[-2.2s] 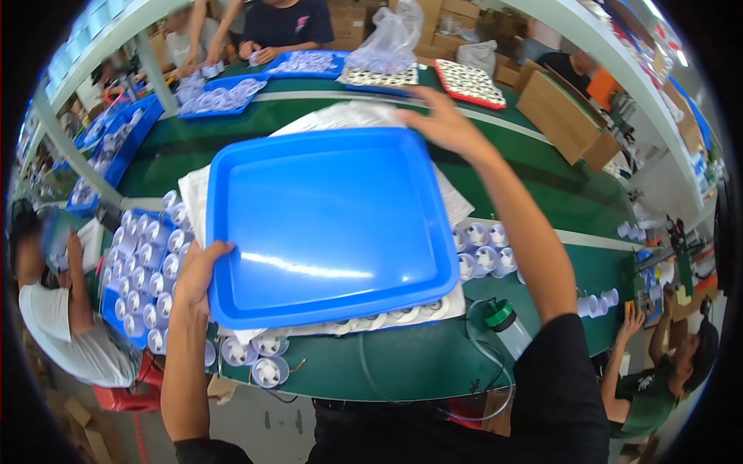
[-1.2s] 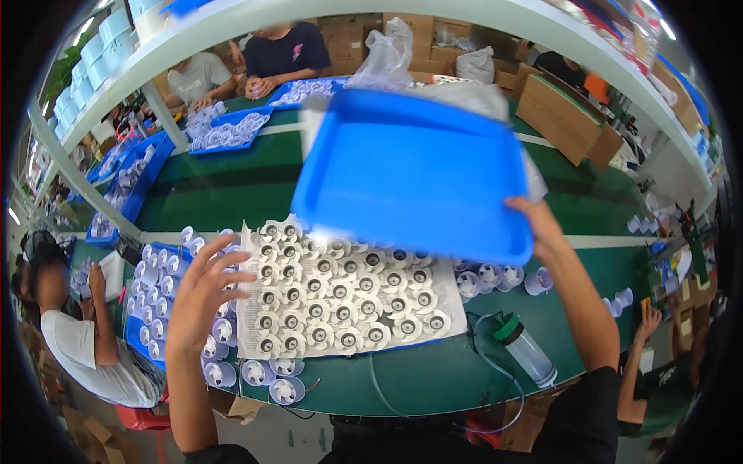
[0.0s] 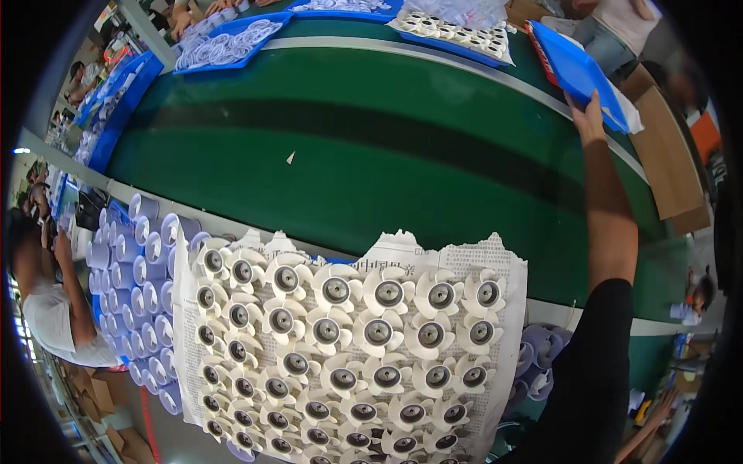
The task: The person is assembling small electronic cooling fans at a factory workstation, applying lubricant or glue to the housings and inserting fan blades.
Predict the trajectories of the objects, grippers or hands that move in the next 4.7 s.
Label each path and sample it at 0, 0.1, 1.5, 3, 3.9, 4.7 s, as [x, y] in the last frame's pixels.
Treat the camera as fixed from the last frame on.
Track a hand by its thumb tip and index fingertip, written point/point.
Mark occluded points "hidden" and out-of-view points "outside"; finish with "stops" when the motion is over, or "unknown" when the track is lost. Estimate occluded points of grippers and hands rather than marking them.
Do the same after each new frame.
empty blue tray with newspaper underneath: [578, 74] [568, 73] [596, 120] stops
newspaper-lined tray of white fan blades: [348, 348] [348, 348] [384, 326] [344, 340] [349, 332] [349, 332]
lavender fan housing: hidden hidden hidden hidden [606, 429] [572, 428]
lavender fan housing: hidden hidden hidden hidden [601, 404] [586, 401]
lavender fan housing: hidden hidden hidden hidden [622, 403] [596, 400]
white fan blade: hidden hidden hidden [433, 373] [407, 461] [407, 461]
white fan blade: hidden hidden hidden [471, 384] [445, 463] [445, 463]
left hand: [262, 395]/[266, 394] [271, 400]/[275, 400] [236, 258]/[252, 237] [203, 312]/[228, 307] [343, 463]/[348, 455] [352, 458]/[359, 454]
right hand: [591, 88]/[586, 86] [589, 90]/[579, 89] [556, 296]/[543, 281] [512, 355]/[506, 334] [619, 405]/[627, 403] [582, 414]/[589, 407]

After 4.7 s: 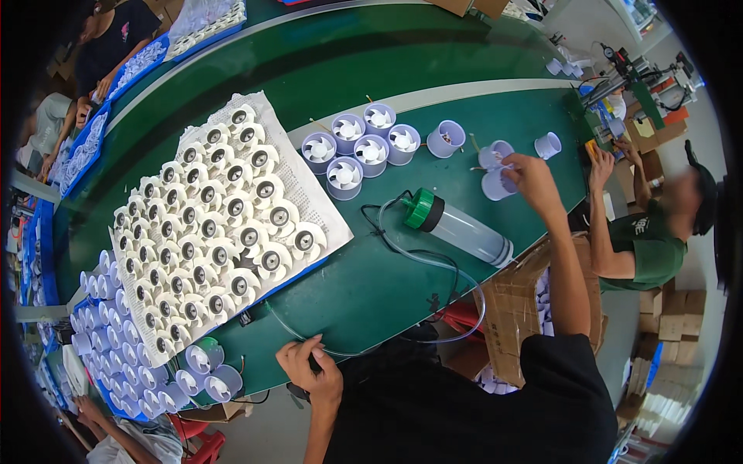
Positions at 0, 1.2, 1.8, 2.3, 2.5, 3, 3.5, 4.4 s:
lavender fan housing: [446, 138] [446, 138] [368, 288] [336, 316] [332, 312] [344, 307] [337, 317] [343, 313]
lavender fan housing: [498, 183] [484, 202] stops
lavender fan housing: [491, 158] [475, 172] stops
lavender fan housing: [504, 152] [502, 180] stops
white fan blade: [271, 261] [271, 261] [271, 261] [271, 261] [271, 261] [284, 249] [326, 307] [319, 328]
left hand: [314, 348]/[316, 339] [319, 346]/[319, 337] [359, 338]/[314, 316] [345, 326]/[315, 304] [345, 326]/[312, 301] [353, 324]/[316, 299] [348, 332]/[313, 304] [353, 330]/[319, 300]
right hand: [506, 173]/[506, 164] [481, 165]/[484, 155] [405, 305]/[394, 298] [428, 235]/[422, 225] [328, 272]/[300, 266] [325, 251]/[298, 248] [359, 301]/[353, 297] [342, 320]/[338, 313]

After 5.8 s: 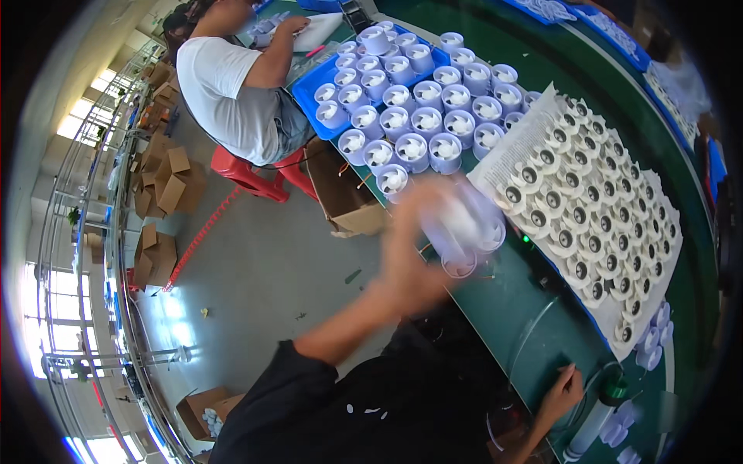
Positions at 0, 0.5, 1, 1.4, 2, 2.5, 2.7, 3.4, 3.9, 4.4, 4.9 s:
lavender fan housing: [612, 433] [612, 433] [612, 433] [622, 425] [550, 359] [549, 352] stops
lavender fan housing: [626, 413] [626, 413] [626, 413] [642, 409] [577, 333] stops
clear dispenser syringe with green cap: [594, 420] [594, 420] [594, 420] [594, 420] [594, 420] [601, 402] [614, 457] [610, 406] [609, 401] [608, 404] [619, 421]
left hand: [468, 242]/[438, 194] [370, 73]/[361, 60] [363, 54]/[362, 48] [502, 339]/[513, 329] [536, 367]/[569, 317] [533, 365]/[554, 332] [533, 369]/[556, 341] [532, 369]/[559, 341] unknown
right hand: [572, 365]/[563, 374] [559, 361]/[554, 371] [613, 433]/[622, 430] [627, 430]/[634, 426] [583, 378]/[603, 367] [598, 397]/[630, 384] [616, 450]/[648, 436] outside/[668, 380] [616, 461]/[666, 374] outside/[660, 378] outside/[673, 407]

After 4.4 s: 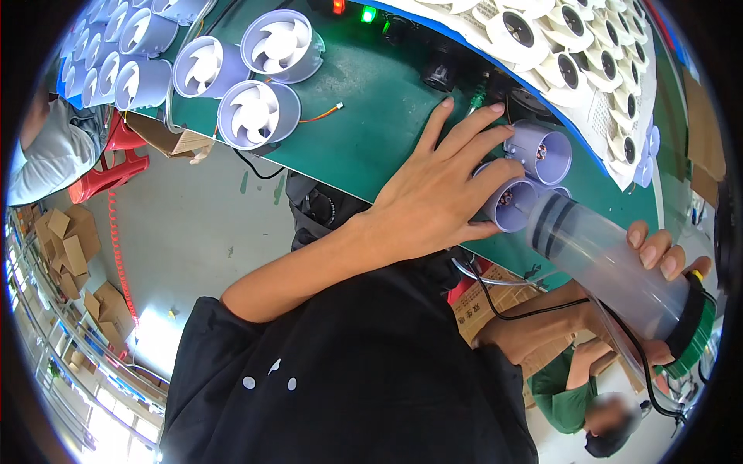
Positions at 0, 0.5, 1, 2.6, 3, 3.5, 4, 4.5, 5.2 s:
lavender fan housing: [508, 200] [505, 200] [507, 201] [500, 209] [499, 210] [500, 215] [501, 215] [501, 214] [495, 212]
lavender fan housing: [542, 154] [542, 154] [542, 162] [535, 170] stops
lavender fan housing: [558, 194] [558, 194] [558, 194] [558, 194] [558, 194] [554, 214] [553, 216] [551, 218] [546, 212]
clear dispenser syringe with green cap: [621, 269] [638, 285] [632, 269] [629, 261] [634, 264] [623, 291] [624, 288] [622, 290] [632, 291]
right hand: [642, 397]/[700, 258] [640, 407]/[707, 293] [626, 397]/[695, 295] [643, 381]/[701, 266] [648, 389]/[700, 278] [624, 403]/[684, 305] [625, 399]/[682, 297] [623, 403]/[687, 293] [622, 278]/[642, 266]

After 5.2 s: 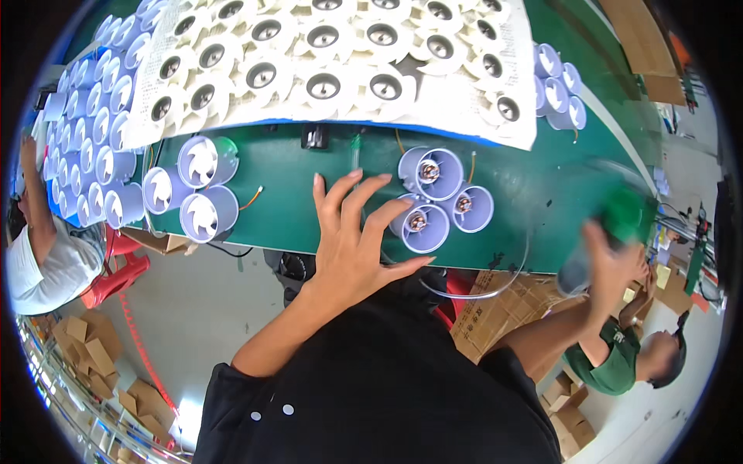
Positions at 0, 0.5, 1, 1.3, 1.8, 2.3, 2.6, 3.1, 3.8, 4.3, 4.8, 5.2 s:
lavender fan housing: [421, 226] [350, 226] [374, 218] [373, 217] [390, 231] [383, 229] [383, 223] [385, 233] [47, 154] hidden hidden hidden
lavender fan housing: [433, 173] [433, 173] [433, 173] [433, 173] [433, 173] [433, 173] [433, 173] [433, 173] [433, 173] [433, 173] [424, 194] [417, 209]
white fan blade: [507, 109] [507, 109] [516, 114] [472, 171] [394, 241] [389, 236] [383, 227] [381, 243] [46, 152] hidden hidden hidden
white fan blade: [385, 87] [385, 87] [385, 87] [385, 87] [385, 87] [385, 87] [385, 87] [385, 87] [385, 87] [385, 87] [406, 103] [440, 183]
clear dispenser syringe with green cap: [604, 240] [567, 223] stops
left hand: [421, 255]/[411, 203] [386, 249]/[339, 200] [388, 237]/[362, 191] [388, 238]/[362, 189] [391, 255]/[394, 196] [386, 250]/[387, 194] [385, 247]/[382, 190] [381, 255]/[377, 198] [57, 141]/[43, 159] [42, 157]/[40, 145] [426, 211]/[421, 163] [421, 225]/[414, 171]
right hand: [590, 232]/[612, 209] [553, 176]/[570, 155] [512, 154]/[507, 131] [481, 212]/[480, 192] [417, 250]/[424, 236] [405, 224]/[416, 219] [422, 228]/[428, 216] [408, 259]/[437, 281] [511, 250]/[490, 262] [453, 159]/[457, 144] [440, 166]/[422, 134] [481, 225]/[486, 220]

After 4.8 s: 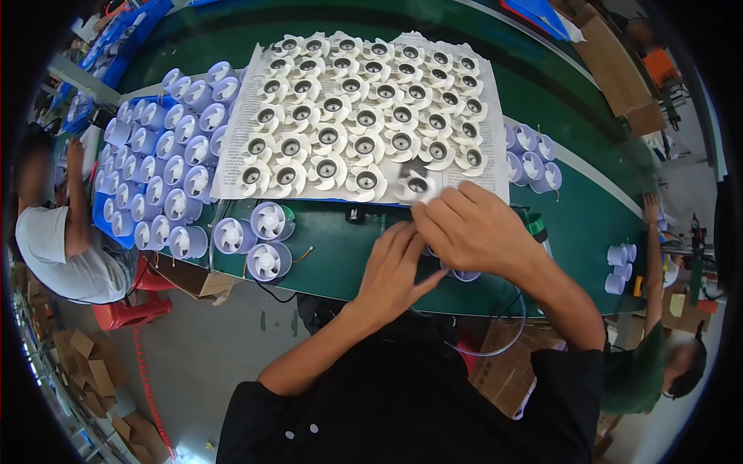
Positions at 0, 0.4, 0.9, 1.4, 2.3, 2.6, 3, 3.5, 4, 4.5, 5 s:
lavender fan housing: [431, 252] [427, 263] [424, 273] [432, 281] [89, 203] hidden hidden hidden hidden hidden hidden
lavender fan housing: [466, 273] [466, 273] [466, 273] [466, 273] [466, 273] [466, 273] [466, 273] [466, 273] [448, 260] [444, 264] [447, 269]
white fan blade: [417, 186] [449, 244] [426, 272] [432, 281] [88, 201] hidden hidden hidden hidden hidden hidden
white fan blade: [438, 151] [438, 151] [438, 151] [438, 151] [438, 151] [438, 151] [438, 151] [441, 147] [471, 208] [446, 263] [449, 269]
left hand: [433, 265]/[428, 229] [429, 277]/[423, 235] [424, 293]/[423, 247] [424, 299]/[433, 256] [96, 195]/[82, 203] [93, 214]/[81, 204] [274, 256]/[279, 234] [463, 288]/[455, 232] [446, 279]/[443, 234] [438, 284]/[444, 237] [439, 288]/[449, 244]
right hand: [439, 229]/[427, 209] [469, 266]/[471, 261] [441, 269]/[446, 264] [443, 286]/[451, 289] [458, 286]/[462, 301] [452, 291]/[453, 305] [467, 205]/[463, 190] [451, 185]/[448, 175] [483, 229]/[489, 217] [460, 260]/[468, 255] [460, 263]/[464, 260]

